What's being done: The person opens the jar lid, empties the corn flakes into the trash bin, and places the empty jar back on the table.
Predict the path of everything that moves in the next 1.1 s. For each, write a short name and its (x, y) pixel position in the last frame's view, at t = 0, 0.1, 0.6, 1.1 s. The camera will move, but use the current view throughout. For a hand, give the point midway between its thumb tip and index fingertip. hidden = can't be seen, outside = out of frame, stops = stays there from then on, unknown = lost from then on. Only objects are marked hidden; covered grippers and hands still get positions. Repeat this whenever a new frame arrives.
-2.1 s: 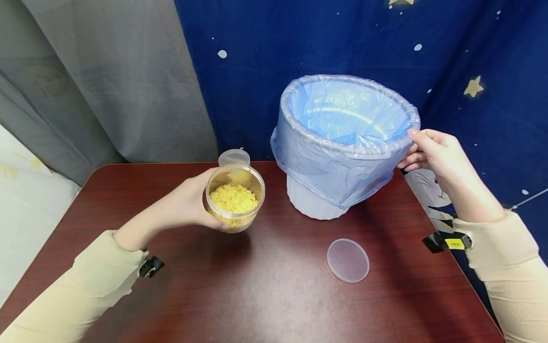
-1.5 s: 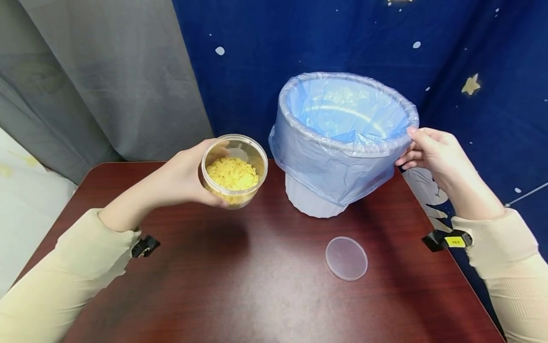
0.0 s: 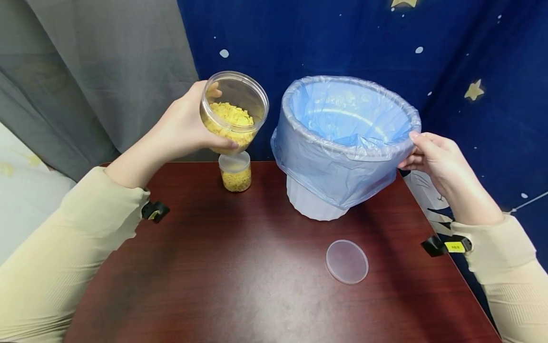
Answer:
clear plastic jar: (234, 112) (235, 109) (242, 88) (249, 70)
left hand: (223, 116) (224, 112) (230, 91) (236, 70)

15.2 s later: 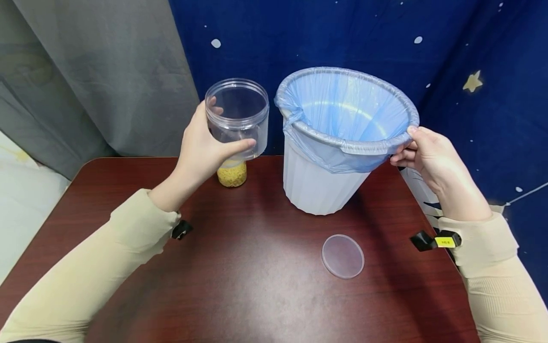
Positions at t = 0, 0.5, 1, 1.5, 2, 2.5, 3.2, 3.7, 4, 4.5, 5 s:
clear plastic jar: (238, 118) (244, 153) (247, 176) (256, 199) (262, 216) (265, 227) (267, 229) stops
left hand: (229, 116) (236, 155) (240, 178) (248, 202) (254, 219) (256, 228) (259, 232) (259, 234) (259, 234) (258, 234) (251, 236)

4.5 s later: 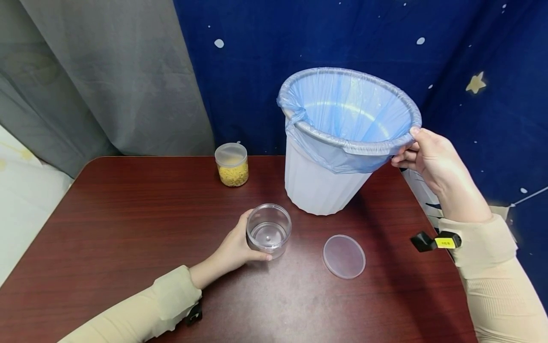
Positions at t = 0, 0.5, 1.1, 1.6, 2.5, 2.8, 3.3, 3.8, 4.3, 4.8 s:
left hand: (260, 234) (252, 236) (231, 213) (213, 186) (209, 171) (213, 169) (220, 170) (225, 168) stops

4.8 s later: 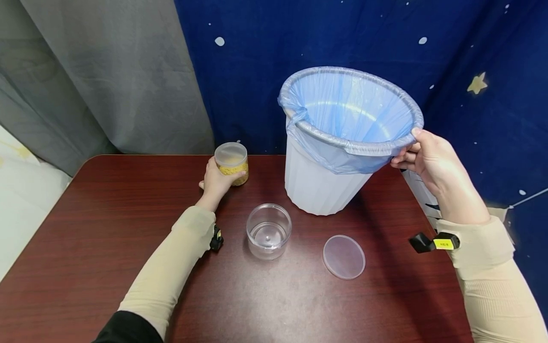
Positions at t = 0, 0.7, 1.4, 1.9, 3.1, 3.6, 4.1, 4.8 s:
small frosted lidded container of corn flakes: (231, 164) (229, 167) (222, 172) (222, 174) (226, 181) (224, 186) (221, 195) (239, 225)
left hand: (226, 163) (223, 167) (216, 171) (215, 173) (219, 180) (218, 186) (215, 195) (234, 227)
right hand: (402, 134) (403, 135) (407, 138) (407, 138) (408, 135) (414, 131) (424, 139) (386, 185)

